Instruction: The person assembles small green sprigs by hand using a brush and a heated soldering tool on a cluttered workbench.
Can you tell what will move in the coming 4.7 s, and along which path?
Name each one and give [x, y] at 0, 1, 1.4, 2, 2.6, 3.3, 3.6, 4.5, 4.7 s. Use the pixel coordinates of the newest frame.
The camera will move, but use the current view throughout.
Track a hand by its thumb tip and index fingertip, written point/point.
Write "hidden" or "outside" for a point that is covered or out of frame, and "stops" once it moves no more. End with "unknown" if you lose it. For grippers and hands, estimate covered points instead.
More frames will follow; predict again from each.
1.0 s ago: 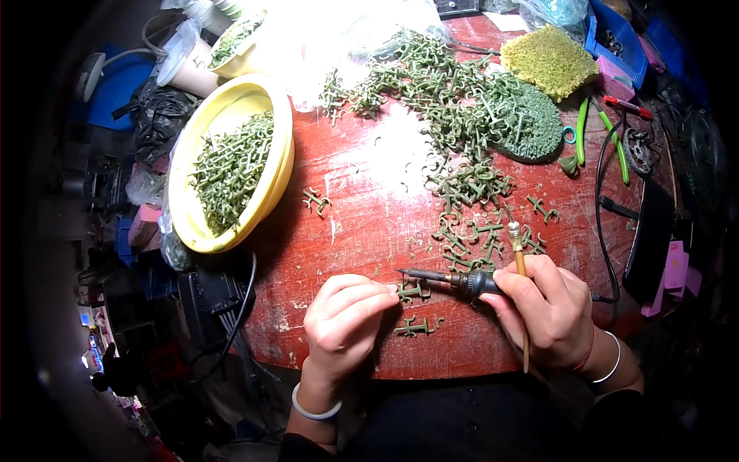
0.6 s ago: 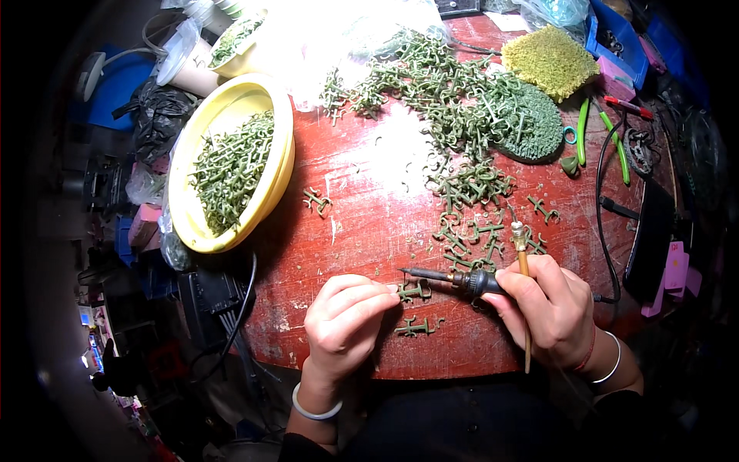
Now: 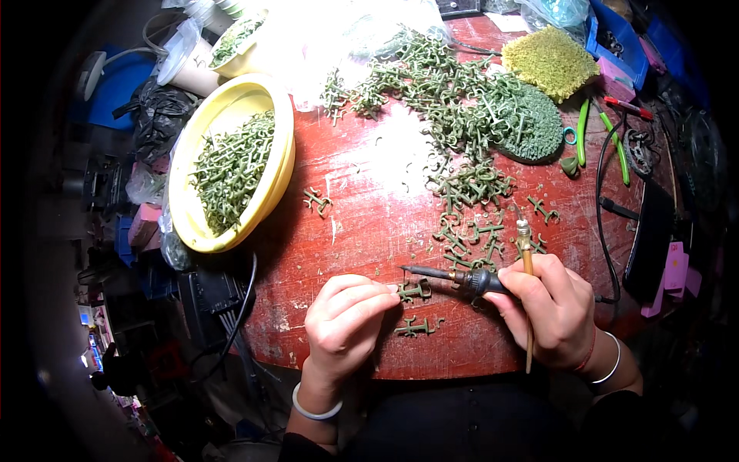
black soldering iron: [479, 282] [479, 290] [478, 289] [480, 289] [489, 282] [489, 281] [490, 280] [561, 222] [701, 162]
wooden-handled craft knife: [529, 275] [537, 282] [534, 282] [540, 284] [558, 281] [557, 280] [556, 280] [619, 246] [708, 244]
small green plastic sprig: [413, 291] [403, 291] hidden hidden [394, 283] [388, 281] [385, 281] [377, 273] [365, 272]
right hand: [493, 298]/[504, 273] [496, 300]/[508, 283] [495, 300]/[506, 282] [498, 301]/[510, 283] [508, 296]/[523, 280] [505, 297]/[524, 275] [506, 297]/[525, 275] [566, 251]/[592, 228] [689, 194]/[688, 181]

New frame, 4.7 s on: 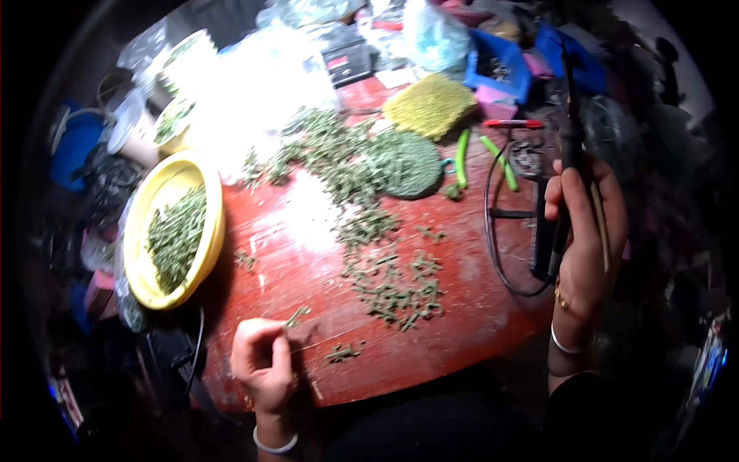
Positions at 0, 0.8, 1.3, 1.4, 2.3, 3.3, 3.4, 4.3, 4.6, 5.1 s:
black soldering iron: [572, 144] [544, 223] [537, 186] stops
wooden-handled craft knife: [598, 208] [558, 215] [459, 258] [455, 260] [450, 286] [435, 317] [433, 318] [450, 292] [452, 295] [443, 312]
small green plastic sprig: [298, 315] [306, 308] [338, 254] [339, 258] [348, 259] [357, 273] stops
left hand: [281, 334]/[277, 328] [287, 326]/[283, 321] [318, 269]/[314, 254] [321, 271]/[317, 258] [330, 274]/[318, 265] [335, 277]/[324, 268] [336, 277]/[325, 269] [336, 279]/[324, 272] [336, 278]/[324, 272] [344, 280]/[329, 273]
right hand: [563, 176]/[563, 165] [536, 196]/[541, 200] [436, 261]/[425, 235] [433, 259]/[418, 228] [414, 279]/[406, 265] [402, 314]/[390, 295] [402, 313]/[389, 294] [414, 283]/[411, 269] [414, 287]/[411, 272] [407, 308]/[397, 292]

